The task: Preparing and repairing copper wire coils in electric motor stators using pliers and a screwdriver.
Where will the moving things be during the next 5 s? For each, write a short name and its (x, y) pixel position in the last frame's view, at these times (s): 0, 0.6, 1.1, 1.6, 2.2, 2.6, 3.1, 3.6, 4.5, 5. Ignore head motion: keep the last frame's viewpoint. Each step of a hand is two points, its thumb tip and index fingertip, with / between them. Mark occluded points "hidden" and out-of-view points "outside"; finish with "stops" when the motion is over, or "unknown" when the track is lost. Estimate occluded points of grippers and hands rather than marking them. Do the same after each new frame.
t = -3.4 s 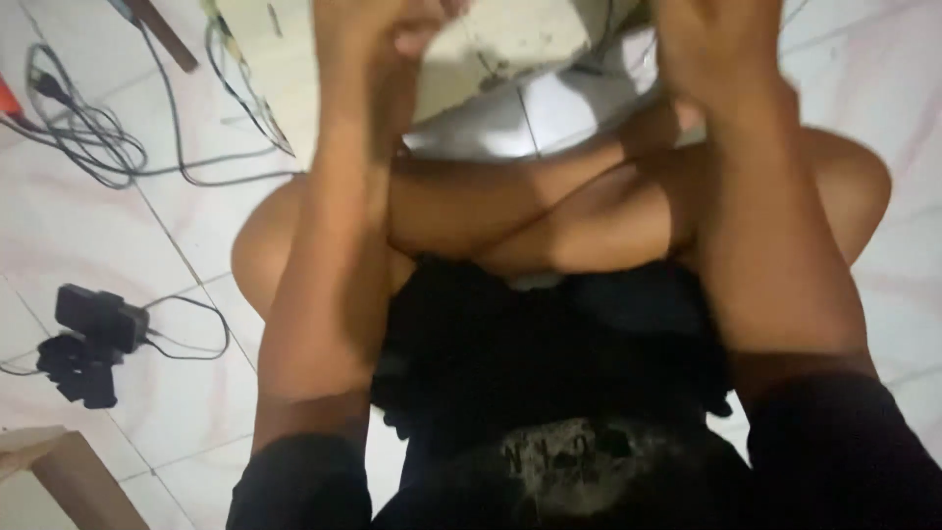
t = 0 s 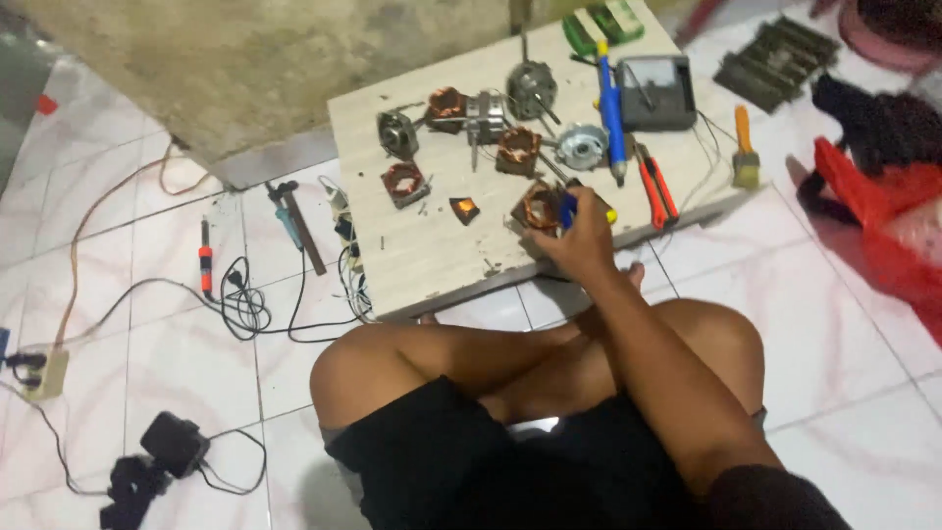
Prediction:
copper-wound motor stator: (539, 211) (533, 210) (560, 168) (512, 197) (487, 201) (479, 208) (473, 205) (474, 206) (489, 214) (495, 211)
blue-handled cutting pliers: (568, 211) (555, 211) (608, 166) (558, 214) (597, 209) (571, 222) (566, 233) stops
right hand: (527, 240)/(568, 198) (522, 235)/(561, 199) (555, 202)/(601, 146) (505, 249)/(549, 189) (610, 204)/(591, 192) (560, 228)/(557, 197) (546, 248)/(560, 205) stops

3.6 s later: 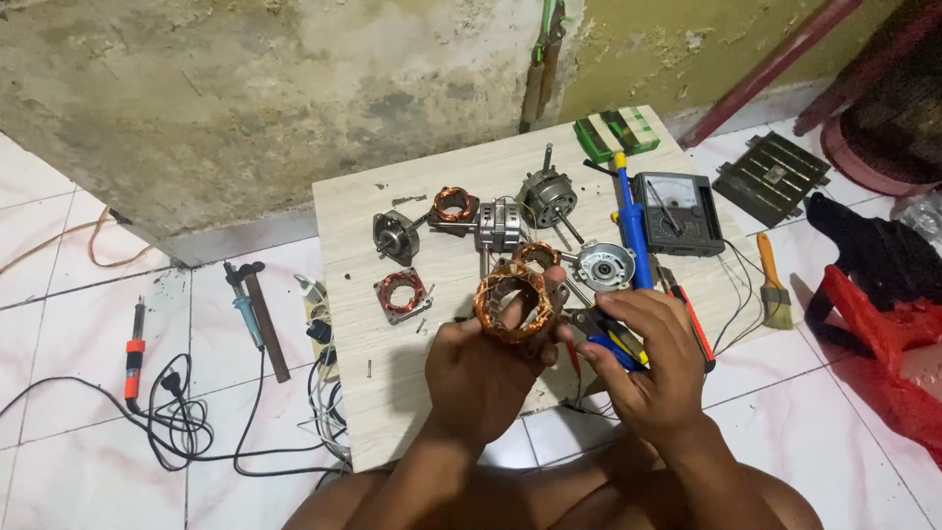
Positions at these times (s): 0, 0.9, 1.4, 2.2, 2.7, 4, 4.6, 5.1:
copper-wound motor stator: (514, 306) (526, 311) (532, 307) (528, 304) stops
left hand: (477, 323)/(529, 276) (486, 317)/(541, 292) (495, 314)/(549, 290) (493, 313)/(537, 283) (500, 317)/(526, 263) (545, 348)/(508, 253) (536, 340)/(491, 245) (543, 337)/(502, 244)
right hand: (582, 346)/(604, 304) (578, 347)/(606, 303) (580, 346)/(604, 303) (580, 341)/(602, 299) (586, 335)/(599, 298) stops

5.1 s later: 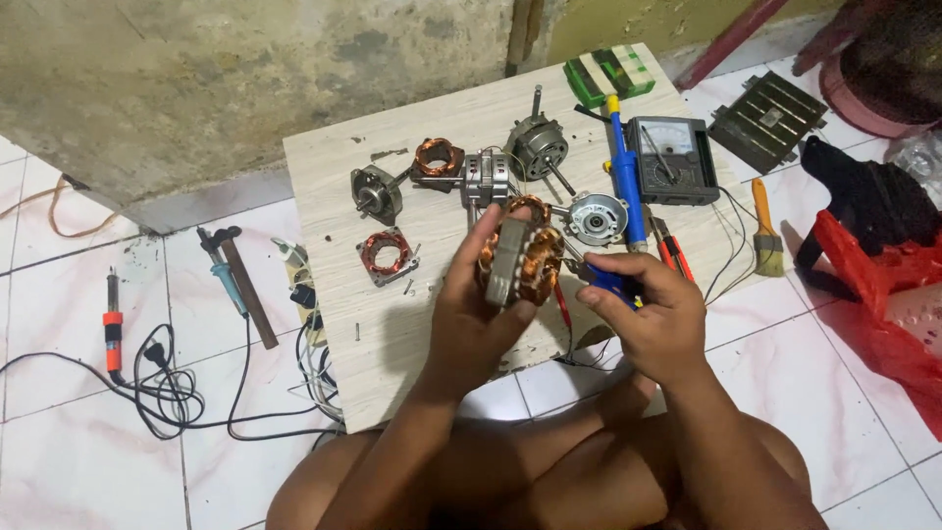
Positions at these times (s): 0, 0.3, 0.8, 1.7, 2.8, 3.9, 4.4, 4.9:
copper-wound motor stator: (520, 264) (517, 253) (506, 256) (514, 259) (490, 245) (507, 252) stops
blue-handled cutting pliers: (603, 280) (600, 280) (601, 289) (591, 295) (604, 283) (591, 289) (586, 291) (597, 289)
left hand: (535, 303)/(489, 203) (518, 293)/(483, 200) (515, 301)/(473, 198) (527, 304)/(487, 206) (488, 280)/(454, 186) (510, 289)/(474, 198) stops

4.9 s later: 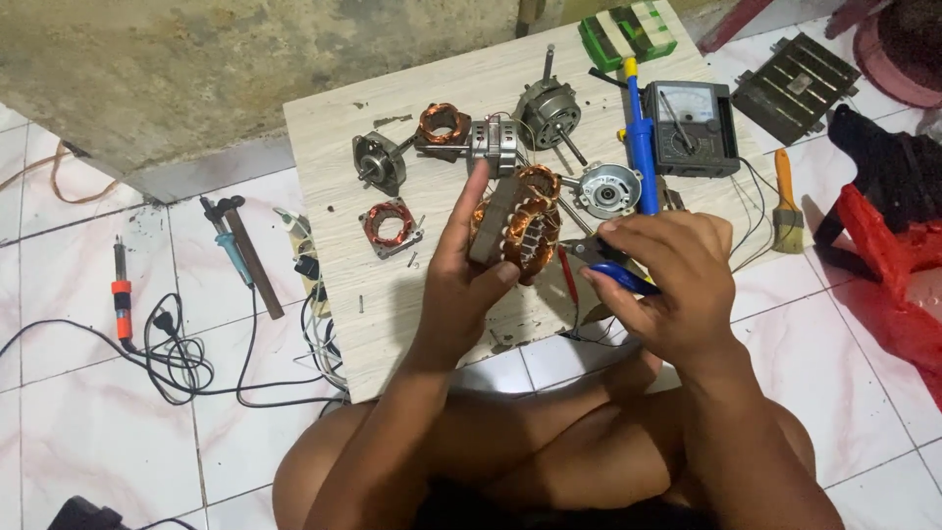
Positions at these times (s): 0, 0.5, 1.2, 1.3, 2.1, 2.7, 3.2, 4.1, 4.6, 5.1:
copper-wound motor stator: (515, 230) (524, 226) (515, 235) (514, 234) (506, 243) (514, 248) (510, 241) (504, 250) (503, 248) (505, 243)
blue-handled cutting pliers: (609, 268) (605, 269) (610, 258) (609, 259) (601, 269) (600, 268) (597, 269) (588, 276) (588, 271) (567, 266)
left hand: (519, 266)/(478, 165) (537, 276)/(493, 172) (483, 241)/(493, 170) (480, 244)/(494, 172) (468, 254)/(481, 194) (485, 257)/(490, 191) (475, 253)/(483, 192) (469, 257)/(480, 190) (460, 251)/(481, 190) (468, 237)/(486, 197)
right hand: (588, 266)/(601, 231) (589, 268)/(597, 236) (589, 266)/(603, 229) (587, 264)/(602, 230) (572, 275)/(591, 234) (574, 269)/(591, 231) (578, 274)/(592, 245) (568, 276)/(580, 237) (566, 283)/(568, 255) (577, 272)/(570, 257)

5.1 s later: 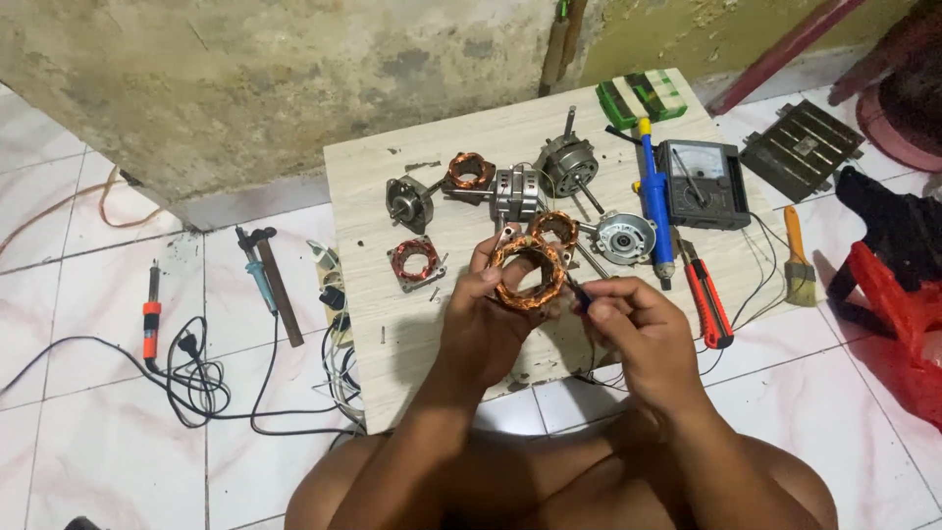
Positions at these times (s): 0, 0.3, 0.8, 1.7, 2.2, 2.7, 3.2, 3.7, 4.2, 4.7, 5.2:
blue-handled cutting pliers: (584, 299) (582, 300) (589, 321) (595, 306) (595, 297) (593, 307) (596, 303) stops
left hand: (494, 266)/(511, 232) (532, 284)/(524, 228) (539, 281)/(525, 223) (541, 269)/(530, 232) (547, 269)/(529, 237) (533, 265)/(526, 237) (543, 268)/(527, 234) (547, 271)/(526, 235) (553, 278)/(528, 230) (545, 266)/(527, 233) (561, 288)/(535, 237)
right hand: (593, 304)/(587, 290) (591, 307)/(587, 288) (610, 291)/(593, 307) (573, 307)/(594, 287) (574, 305)/(595, 286) (575, 309)/(593, 279) (570, 308)/(585, 281) (589, 305)/(593, 281) (582, 308)/(594, 284) stops

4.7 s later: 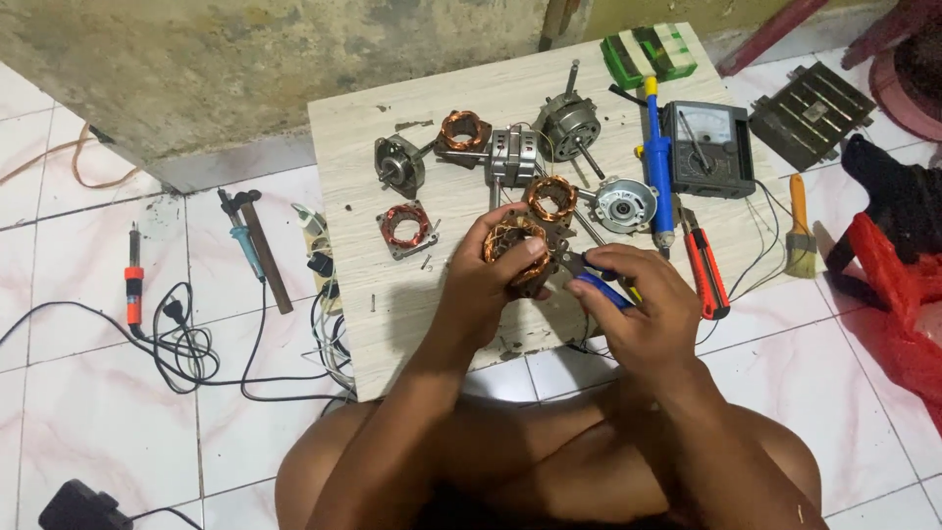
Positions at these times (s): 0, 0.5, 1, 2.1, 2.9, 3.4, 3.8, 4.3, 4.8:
copper-wound motor stator: (521, 252) (530, 251) (532, 256) (521, 252) (520, 246) (508, 247) stops
blue-handled cutting pliers: (595, 277) (597, 274) (599, 279) (586, 286) (577, 287) (564, 280) (580, 288) (580, 291) (595, 292)
left hand: (543, 239)/(524, 203) (559, 263)/(533, 208) (560, 267)/(534, 209) (529, 239)/(523, 204) (530, 255)/(502, 193) (521, 257)/(486, 196) stops
right hand: (572, 278)/(592, 256) (576, 283)/(593, 260) (573, 285)/(590, 263) (562, 287)/(577, 260) (590, 275)/(575, 269) (572, 293)/(565, 273) (559, 300)/(569, 264) (560, 298)/(567, 266) (571, 293)/(575, 278)

